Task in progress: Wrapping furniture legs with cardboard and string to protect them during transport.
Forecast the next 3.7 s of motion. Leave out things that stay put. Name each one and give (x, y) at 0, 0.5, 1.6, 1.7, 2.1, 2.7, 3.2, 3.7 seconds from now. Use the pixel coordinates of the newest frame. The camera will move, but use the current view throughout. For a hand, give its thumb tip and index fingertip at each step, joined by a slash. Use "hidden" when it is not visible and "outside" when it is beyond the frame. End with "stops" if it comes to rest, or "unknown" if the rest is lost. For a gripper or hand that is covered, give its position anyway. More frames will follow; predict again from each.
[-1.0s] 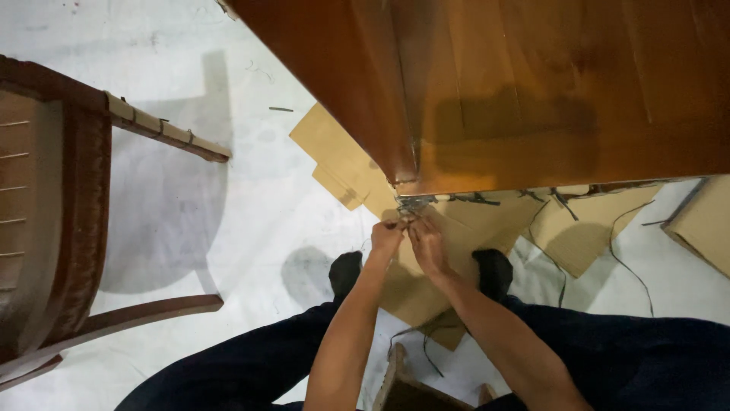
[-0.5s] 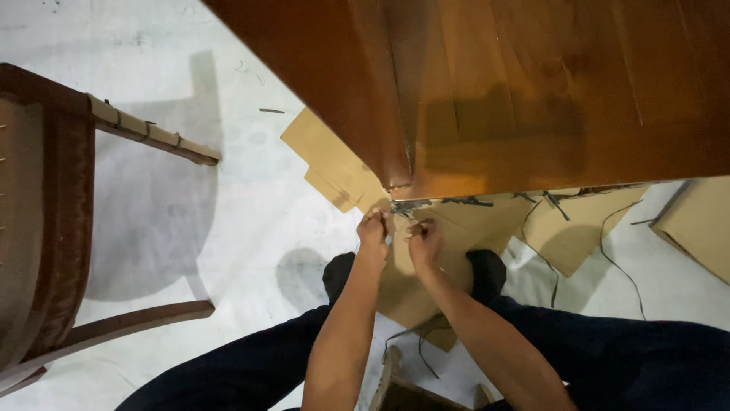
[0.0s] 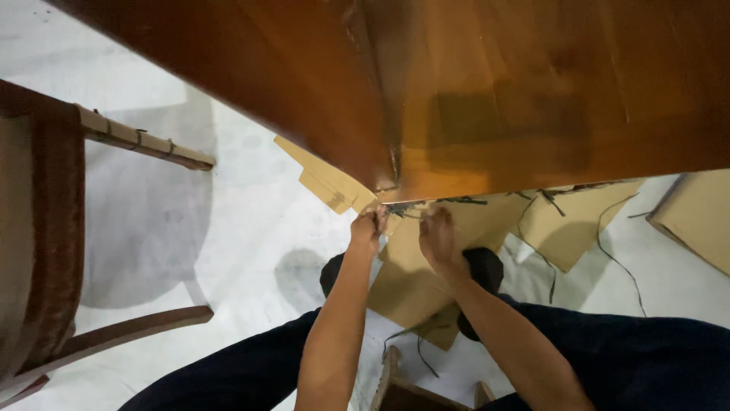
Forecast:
black tying string: (399, 210) (393, 217) stops
left hand: (370, 211)/(376, 208) (373, 212)/(374, 213) (386, 222)/(387, 223) (386, 224)/(388, 225) (388, 225)/(385, 229) (387, 224)/(380, 225) (388, 225)/(383, 221) (380, 222)/(374, 218)
right hand: (420, 218)/(428, 213) (405, 223)/(406, 223) (393, 230)/(391, 236) (392, 232)/(390, 238) (395, 230)/(396, 230) (395, 224)/(394, 227) (396, 222)/(394, 227) (400, 224)/(394, 220)

